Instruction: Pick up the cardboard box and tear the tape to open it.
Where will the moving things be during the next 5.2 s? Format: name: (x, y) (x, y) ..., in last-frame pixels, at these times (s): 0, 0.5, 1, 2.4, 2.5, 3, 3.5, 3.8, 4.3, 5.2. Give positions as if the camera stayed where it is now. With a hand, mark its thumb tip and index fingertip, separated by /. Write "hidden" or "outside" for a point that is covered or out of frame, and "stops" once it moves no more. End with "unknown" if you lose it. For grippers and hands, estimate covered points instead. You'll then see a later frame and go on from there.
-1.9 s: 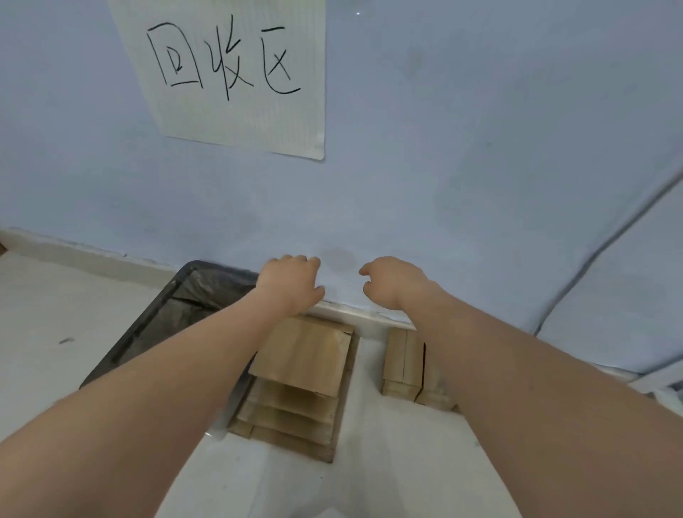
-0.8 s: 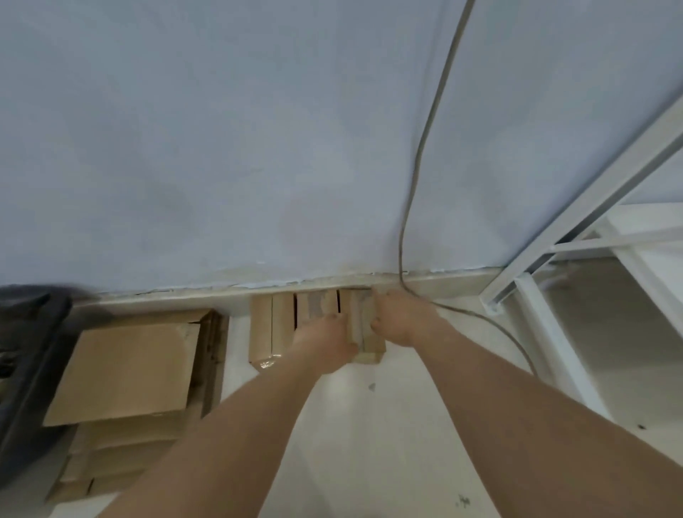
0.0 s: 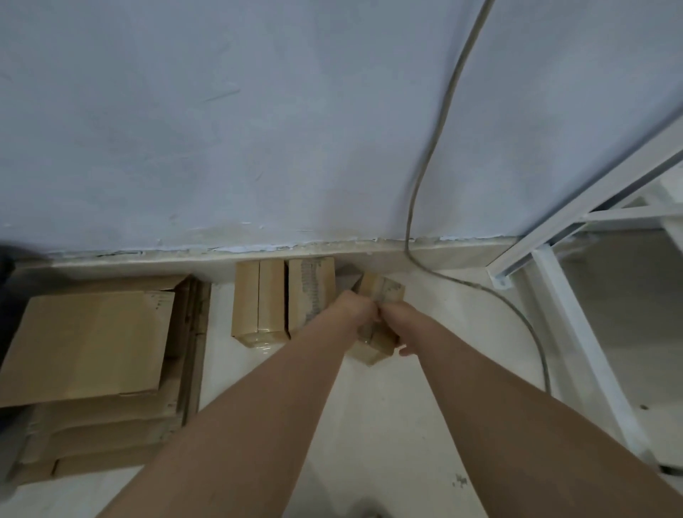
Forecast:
small brown cardboard box: (376, 318) (368, 269) (227, 164) outside hidden hidden hidden hidden outside hidden
left hand: (373, 320)/(371, 316) (354, 215)/(358, 228) (179, 316)/outside unknown
right hand: (376, 310)/(376, 316) (389, 230)/(386, 245) (313, 87)/(256, 150) outside unknown

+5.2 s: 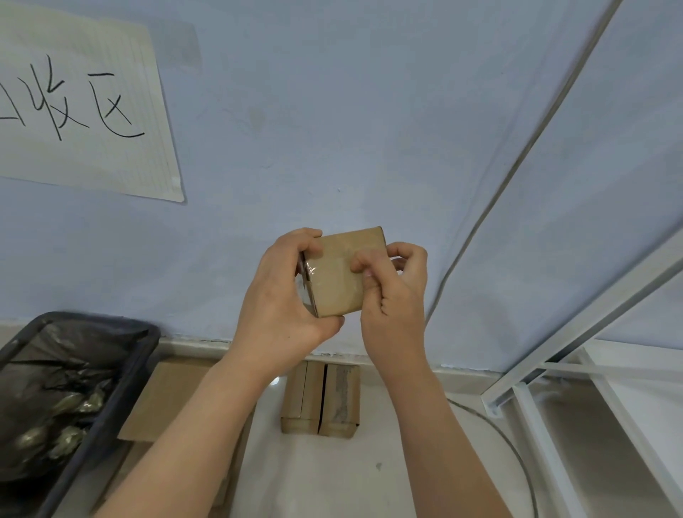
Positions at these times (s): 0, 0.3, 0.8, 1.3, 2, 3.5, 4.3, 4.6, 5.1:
small brown cardboard box: (344, 271) (351, 258) (369, 272) (371, 272) (348, 327) (358, 382) (359, 401) (363, 404) (360, 407)
left hand: (342, 318)/(323, 241) (351, 312)/(321, 240) (365, 324)/(344, 245) (367, 324)/(349, 247) (351, 322)/(329, 232) (366, 368)/(365, 310) (369, 371)/(370, 316) stops
right hand: (373, 277)/(347, 259) (386, 265)/(378, 235) (418, 266)/(390, 236) (420, 268)/(405, 264) (386, 292)/(363, 291) (376, 306)/(364, 339) (385, 305)/(390, 343) (388, 304)/(367, 341) (384, 307)/(389, 340)

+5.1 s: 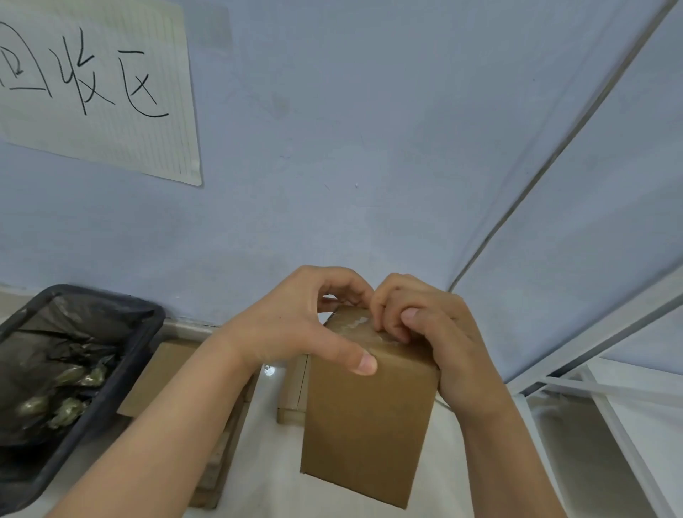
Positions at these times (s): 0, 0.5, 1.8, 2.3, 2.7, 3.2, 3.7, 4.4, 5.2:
small brown cardboard box: (368, 404) (369, 381) (365, 300) (364, 301) (364, 305) (371, 308) (370, 296) stops
strip of clear packing tape: hidden hidden (405, 289) (400, 274) (401, 279) (414, 281) (439, 309) (418, 293) (414, 289)
left hand: (382, 369)/(385, 316) (380, 364)/(374, 304) (369, 343)/(354, 257) (372, 344)/(356, 250) (356, 342)/(348, 268) (359, 349)/(359, 272) (330, 336)/(336, 262) (362, 334)/(336, 219) (358, 334)/(360, 246)
right hand: (400, 306)/(403, 340) (407, 294)/(392, 329) (425, 277)/(415, 277) (399, 273)/(398, 290) (411, 274)/(396, 284) (436, 276)/(420, 281) (497, 289)/(484, 281) (391, 279)/(424, 314) (426, 276)/(412, 267)

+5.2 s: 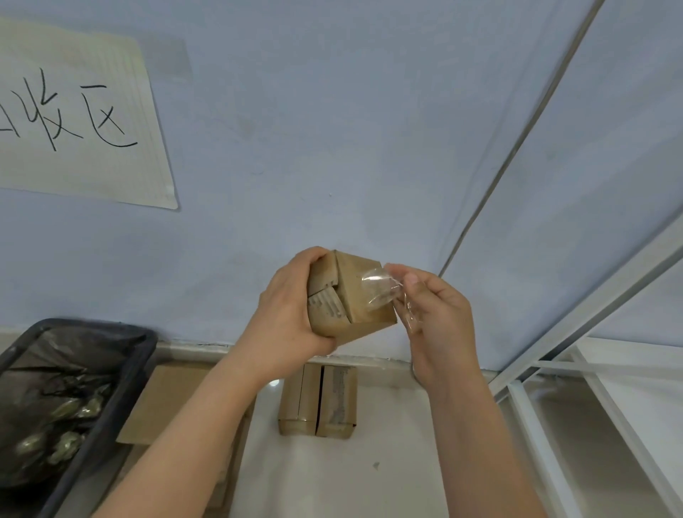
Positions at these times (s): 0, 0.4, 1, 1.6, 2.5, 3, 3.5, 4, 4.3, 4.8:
small brown cardboard box: (348, 297) (344, 294) (353, 289) (335, 299) (305, 354) (325, 328) (331, 302) (342, 302) (343, 314) (343, 330)
strip of clear packing tape: hidden hidden hidden hidden hidden hidden hidden (390, 299) (361, 289) (355, 306)
left hand: (341, 340)/(334, 255) (326, 339)/(323, 252) (359, 339)/(333, 252) (334, 338)/(321, 257) (314, 373)/(330, 299) (321, 359)/(327, 282) (316, 341)/(311, 273) (327, 346)/(321, 275) (341, 344)/(327, 266) (367, 346)/(345, 275)
right hand: (401, 277)/(387, 270) (433, 284)/(427, 257) (375, 272)/(377, 292) (396, 284)/(379, 260) (351, 323)/(318, 327) (368, 290)/(351, 292) (343, 297)/(347, 309) (413, 287)/(403, 294) (378, 281)/(374, 288) (372, 290)/(364, 289)

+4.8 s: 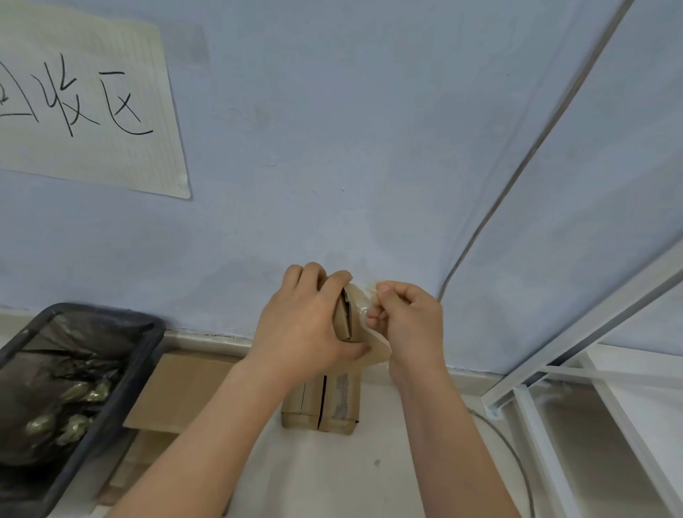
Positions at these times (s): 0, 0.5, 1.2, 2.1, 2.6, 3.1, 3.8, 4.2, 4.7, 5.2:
small brown cardboard box: (352, 326) (372, 315) (361, 296) (352, 305) (358, 302) (370, 297) (358, 284) (359, 285) (373, 287) (370, 234)
strip of clear packing tape: (365, 302) (438, 292) (398, 289) (376, 299) (405, 309) (443, 303) (436, 339) (431, 360) (436, 375) (435, 375)
left hand: (376, 342)/(355, 270) (375, 348)/(356, 271) (344, 331)/(339, 259) (344, 336)/(334, 262) (347, 336)/(350, 263) (346, 333)/(344, 252) (337, 314)/(336, 238) (323, 304)/(344, 233) (354, 306)/(354, 295) (328, 260)/(331, 254)
right hand: (383, 286)/(375, 285) (471, 291)/(468, 283) (393, 291)/(404, 289) (382, 297)/(388, 309) (399, 283)/(401, 280) (465, 249)/(448, 252) (424, 291)/(410, 277) (393, 301)/(378, 284) (386, 310)/(392, 284) (396, 291)/(420, 268)

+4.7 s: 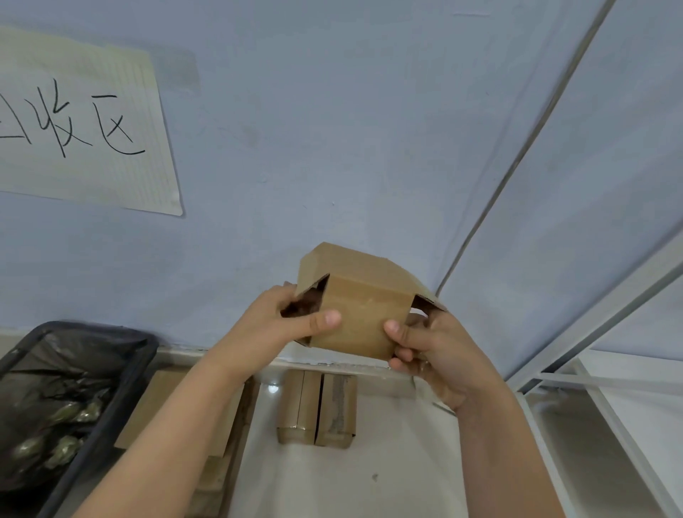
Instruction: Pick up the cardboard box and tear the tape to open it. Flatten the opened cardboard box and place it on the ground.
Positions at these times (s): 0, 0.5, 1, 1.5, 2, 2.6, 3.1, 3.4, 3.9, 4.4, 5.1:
small brown cardboard box: (363, 301) (358, 249) (318, 281) (337, 300) (338, 296) (327, 320) (322, 335) (325, 332) (301, 301) (260, 344) (218, 424)
strip of clear packing tape: (427, 387) (425, 387) (424, 388) (422, 388) (419, 377) (417, 364) (418, 365) (419, 365) hidden hidden (281, 463)
left hand: (343, 321)/(344, 310) (314, 277)/(321, 269) (225, 228)/(276, 249) (292, 288)/(277, 308) (306, 273)/(289, 266) (314, 299)/(310, 256) (303, 294)/(266, 269) (301, 292)/(266, 253) (278, 293)/(272, 273) (228, 329)/(219, 330) (198, 405)/(182, 404)
right hand: (377, 323)/(382, 297) (386, 304)/(409, 281) (395, 337)/(382, 332) (383, 307)/(364, 316) (387, 287)/(408, 290) (397, 277)/(403, 286) (370, 317)/(377, 291) (370, 315)/(376, 288) (336, 313)/(339, 300) (287, 346)/(296, 349) (241, 422)/(249, 421)

